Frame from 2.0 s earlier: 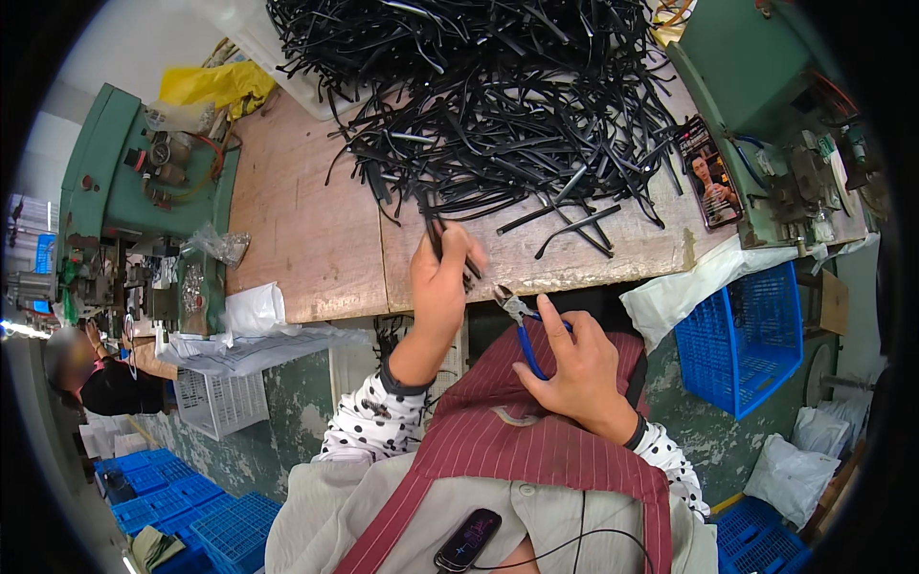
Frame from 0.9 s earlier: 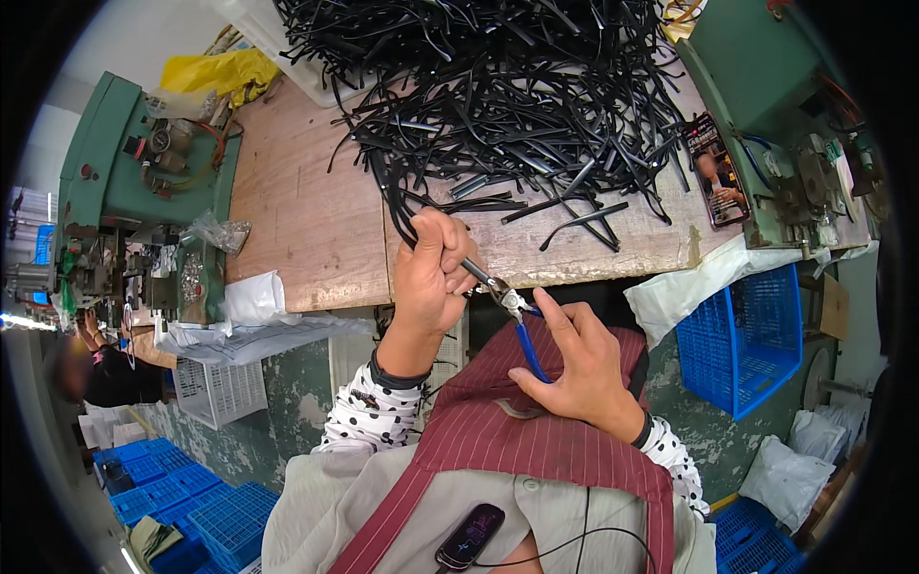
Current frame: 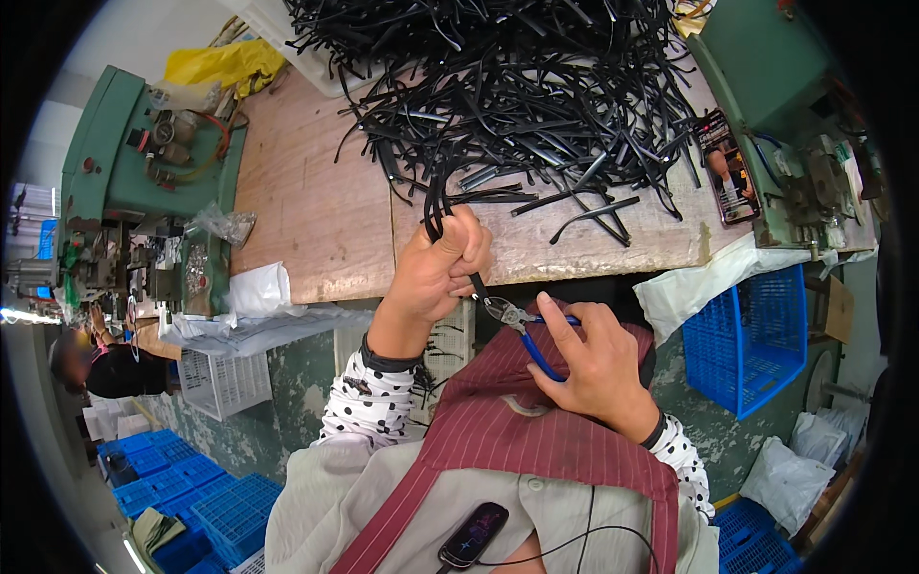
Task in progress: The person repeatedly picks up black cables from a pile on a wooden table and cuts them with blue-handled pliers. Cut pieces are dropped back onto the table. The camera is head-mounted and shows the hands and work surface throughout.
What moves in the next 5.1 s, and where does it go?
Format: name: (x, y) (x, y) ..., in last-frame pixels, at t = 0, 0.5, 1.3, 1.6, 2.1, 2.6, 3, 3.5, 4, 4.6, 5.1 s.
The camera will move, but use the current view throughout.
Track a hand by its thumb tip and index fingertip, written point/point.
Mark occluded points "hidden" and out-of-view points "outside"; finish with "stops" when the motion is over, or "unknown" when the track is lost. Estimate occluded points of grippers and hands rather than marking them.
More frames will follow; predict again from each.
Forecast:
blue-handled cutting pliers: (520, 321) (524, 323) (543, 303) (544, 304) (523, 301) (521, 305) (523, 321) (520, 314) (538, 308) (532, 299) (526, 299)
bunch of curved black plastic strips: (438, 230) (435, 233) (479, 187) (436, 189) (418, 230) (439, 228) (449, 228) (419, 235) (419, 205) (420, 237) (418, 241)
left hand: (442, 211)/(465, 255) (441, 215)/(466, 253) (468, 196)/(477, 184) (455, 167)/(445, 153) (432, 211)/(455, 234) (467, 208)/(477, 235) (473, 223)/(484, 256) (443, 215)/(456, 232) (389, 211)/(414, 184) (442, 222)/(455, 227) (420, 216)/(454, 233)
right hand: (540, 364)/(540, 296) (542, 361)/(542, 299) (540, 358)/(560, 287) (542, 359)/(562, 287) (526, 363)/(545, 279) (521, 372)/(539, 289) (540, 369)/(543, 295) (525, 349)/(542, 286) (538, 359)/(561, 289) (528, 354)/(552, 278) (525, 364)/(542, 278)

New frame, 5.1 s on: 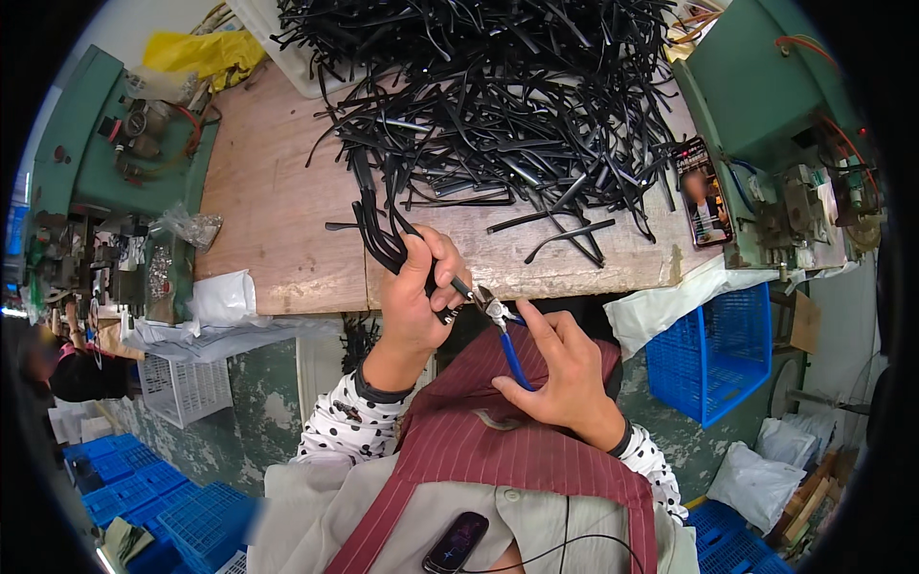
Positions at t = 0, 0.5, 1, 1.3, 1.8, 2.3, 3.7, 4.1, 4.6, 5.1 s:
blue-handled cutting pliers: (503, 319) (500, 328) (501, 343) (507, 325) (548, 309) (483, 217) (495, 321) (490, 320) (498, 336) (500, 317)
bunch of curved black plastic strips: (398, 257) (409, 254) (424, 255) (413, 254) (541, 148) (424, 151) (389, 252) (389, 266) (417, 252) (409, 253)
left hand: (400, 232)/(434, 251) (423, 227)/(446, 253) (431, 234)/(451, 268) (426, 226)/(448, 257) (557, 157)/(537, 145) (429, 159)/(428, 143) (387, 236)/(429, 259) (398, 245)/(434, 260) (415, 236)/(443, 277) (424, 235)/(447, 254)
right hand: (500, 382)/(520, 298) (495, 392)/(516, 311) (514, 392)/(518, 320) (509, 373)/(528, 305) (542, 358)/(570, 294) (502, 251)/(492, 192) (497, 382)/(514, 302) (493, 384)/(511, 300) (516, 384)/(518, 310) (506, 369)/(523, 299)

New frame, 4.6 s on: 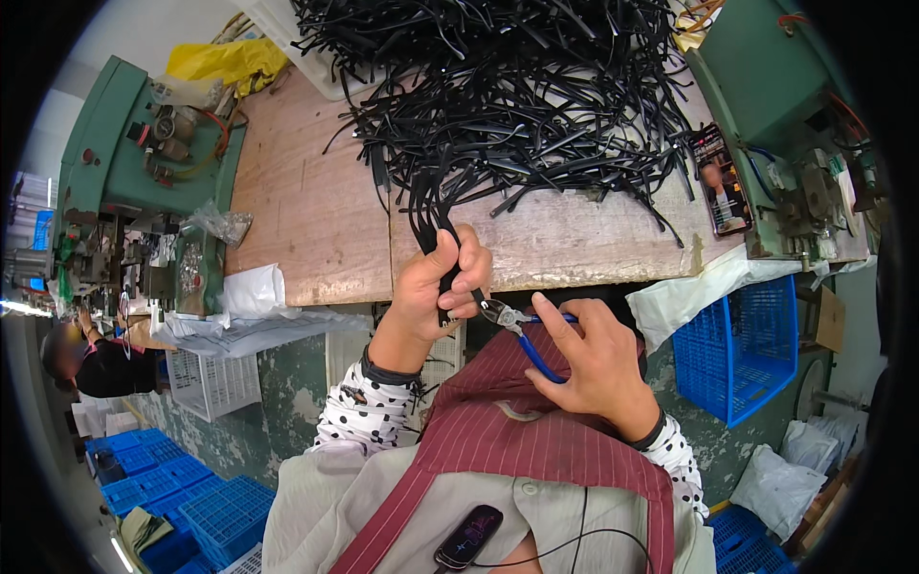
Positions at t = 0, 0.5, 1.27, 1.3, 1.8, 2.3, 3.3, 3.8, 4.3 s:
blue-handled cutting pliers: (517, 323) (520, 306) (532, 302) (528, 303) (515, 305) (519, 316) (527, 306) (525, 303) (514, 308)
bunch of curved black plastic strips: (435, 241) (429, 243) (423, 222) (420, 224) (422, 254) (443, 232) (489, 141) (409, 211) (405, 248)
left hand: (433, 226)/(461, 264) (442, 226)/(466, 244) (420, 196)/(450, 214) (416, 200)/(450, 223) (425, 236)/(458, 246) (435, 211)/(464, 246) (492, 147)/(475, 133) (437, 203)/(449, 208) (411, 237)/(447, 251)
right hand: (536, 373)/(535, 296) (526, 358)/(541, 287) (531, 359)/(552, 280) (529, 361)/(549, 281) (515, 373)/(535, 285) (530, 373)/(537, 294) (528, 361)/(547, 290) (526, 361)/(545, 288) (513, 372)/(533, 286)

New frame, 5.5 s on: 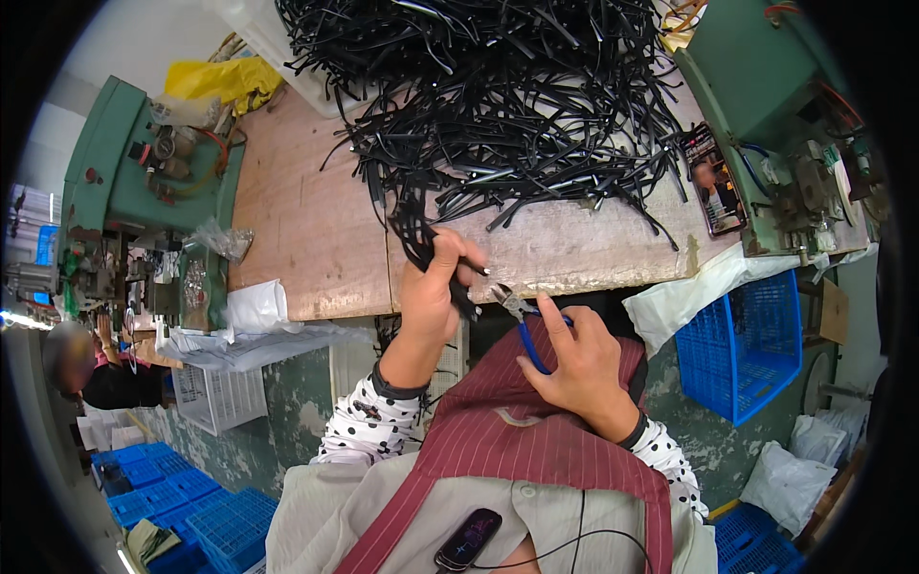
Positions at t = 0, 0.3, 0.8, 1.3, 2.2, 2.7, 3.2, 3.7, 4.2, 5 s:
blue-handled cutting pliers: (520, 314) (528, 312) (520, 314) (518, 314) (504, 321) (505, 336) (518, 315) (520, 315) (509, 318) (506, 329)
bunch of curved black plastic strips: (424, 251) (484, 177) (449, 182) (409, 241) (418, 251) (432, 258) (433, 204) (399, 185) (406, 262) (414, 248)
left hand: (440, 228)/(461, 245) (496, 185)/(478, 177) (436, 188)/(427, 122) (436, 237)/(435, 219) (437, 239)/(444, 260) (447, 259)/(458, 274) (440, 207)/(427, 209) (423, 192)/(416, 194) (423, 250)/(441, 261) (435, 237)/(447, 263)
right hand: (527, 360)/(541, 295) (531, 364)/(550, 293) (526, 367)/(541, 296) (522, 366)/(537, 296) (506, 388)/(517, 305) (529, 377)/(523, 308) (520, 370)/(534, 298) (523, 370)/(538, 298) (514, 377)/(527, 299) (514, 392)/(521, 313)

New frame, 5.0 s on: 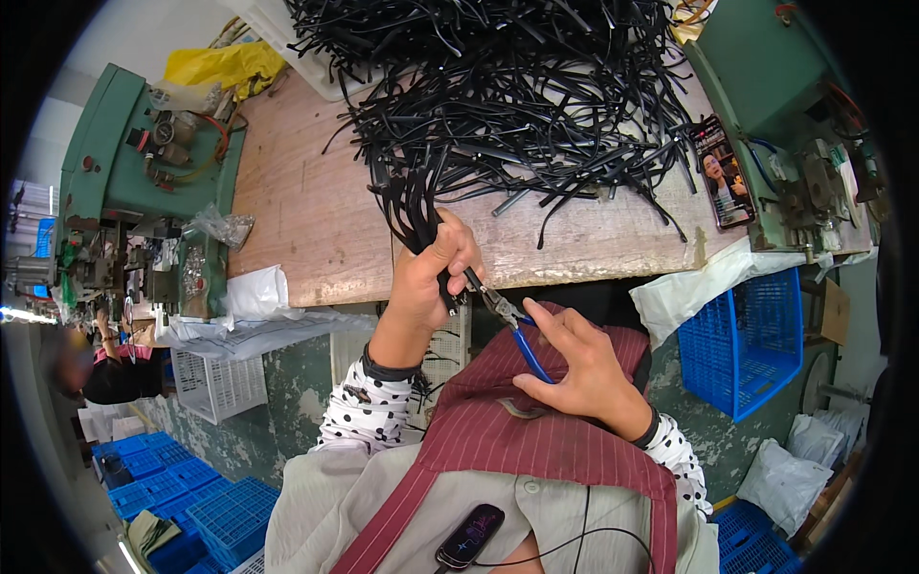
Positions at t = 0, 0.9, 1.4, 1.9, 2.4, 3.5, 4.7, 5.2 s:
blue-handled cutting pliers: (513, 317) (533, 303) (534, 305) (510, 311) (510, 317) (531, 306) (528, 303) (515, 306)
bunch of curved black plastic strips: (419, 232) (432, 160) (430, 213) (411, 249) (416, 251) (486, 200) (400, 222) (406, 243)
left hand: (442, 221)/(454, 248) (456, 167)/(446, 167) (463, 228)/(455, 220) (437, 236)/(451, 230) (449, 241)/(460, 237) (490, 215)/(480, 194) (409, 210)/(426, 222) (396, 260)/(443, 254)
right hand: (520, 382)/(528, 301) (534, 357)/(552, 285) (536, 359)/(551, 287) (513, 379)/(529, 293) (511, 384)/(524, 299) (530, 360)/(549, 287) (529, 357)/(547, 283) (516, 372)/(532, 288)

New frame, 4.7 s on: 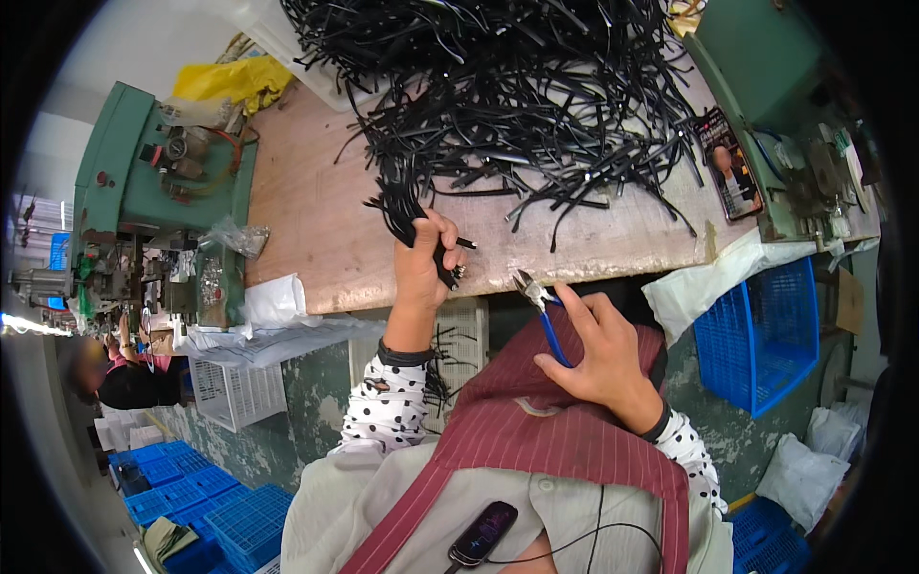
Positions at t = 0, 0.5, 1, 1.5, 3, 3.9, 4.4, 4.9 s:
blue-handled cutting pliers: (541, 303) (528, 306) (530, 326) (537, 324) (529, 306) (525, 326) (547, 300) (549, 279)
bunch of curved black plastic strips: (412, 227) (418, 247) (444, 229) (439, 238) hidden hidden hidden hidden
single curved black plastic strip: hidden hidden hidden hidden (441, 250) (461, 245) (462, 189) (496, 160)
left hand: (421, 215)/(438, 226) (408, 264)/(455, 256) (414, 220)/(459, 257) (414, 242)/(459, 269) (411, 227)/(451, 245) (445, 218)/(468, 253) (478, 174)/(476, 179) (491, 168)/(498, 151)
right hand: (543, 356)/(558, 282) (531, 372)/(544, 288) (548, 374)/(544, 300) (557, 365)/(550, 300) (535, 366)/(548, 284) (550, 367)/(544, 298) (550, 351)/(566, 283) (557, 326)/(567, 261)

